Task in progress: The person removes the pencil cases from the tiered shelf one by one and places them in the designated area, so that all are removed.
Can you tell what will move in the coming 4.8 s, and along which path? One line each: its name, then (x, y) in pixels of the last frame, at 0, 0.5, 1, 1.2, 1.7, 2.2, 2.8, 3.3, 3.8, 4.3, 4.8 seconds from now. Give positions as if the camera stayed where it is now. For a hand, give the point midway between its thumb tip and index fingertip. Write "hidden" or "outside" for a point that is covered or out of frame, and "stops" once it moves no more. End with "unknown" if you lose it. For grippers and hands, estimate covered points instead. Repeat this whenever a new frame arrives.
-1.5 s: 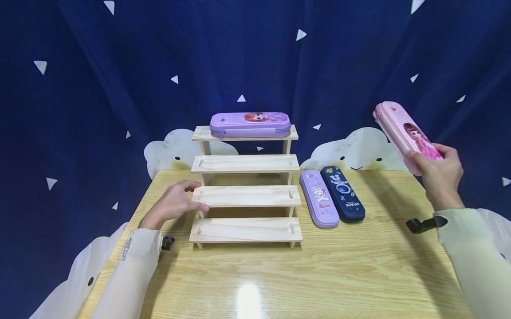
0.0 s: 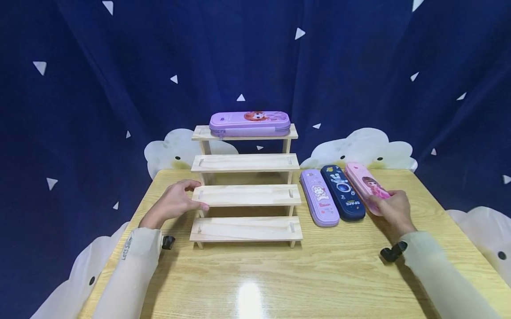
right hand: (378, 195) (373, 199) (372, 197) (372, 197) (385, 180) (396, 141) (376, 98) (332, 91) (291, 106) (276, 114) (274, 120)

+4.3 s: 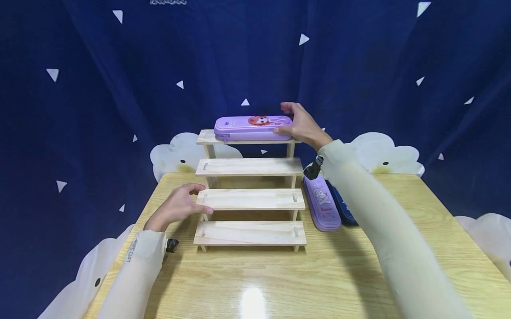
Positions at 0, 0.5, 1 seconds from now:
right hand: (280, 118) (278, 124) (279, 131)

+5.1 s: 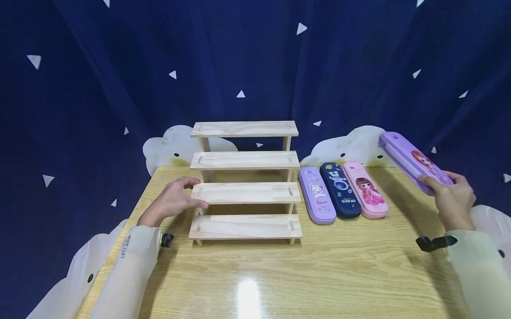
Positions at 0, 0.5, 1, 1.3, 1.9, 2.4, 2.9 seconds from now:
purple pencil case with red-haired girl picture: (416, 162) (408, 175) (396, 185) (391, 186) (388, 187) stops
right hand: (431, 173) (425, 186) (414, 194) (409, 195) (402, 197) stops

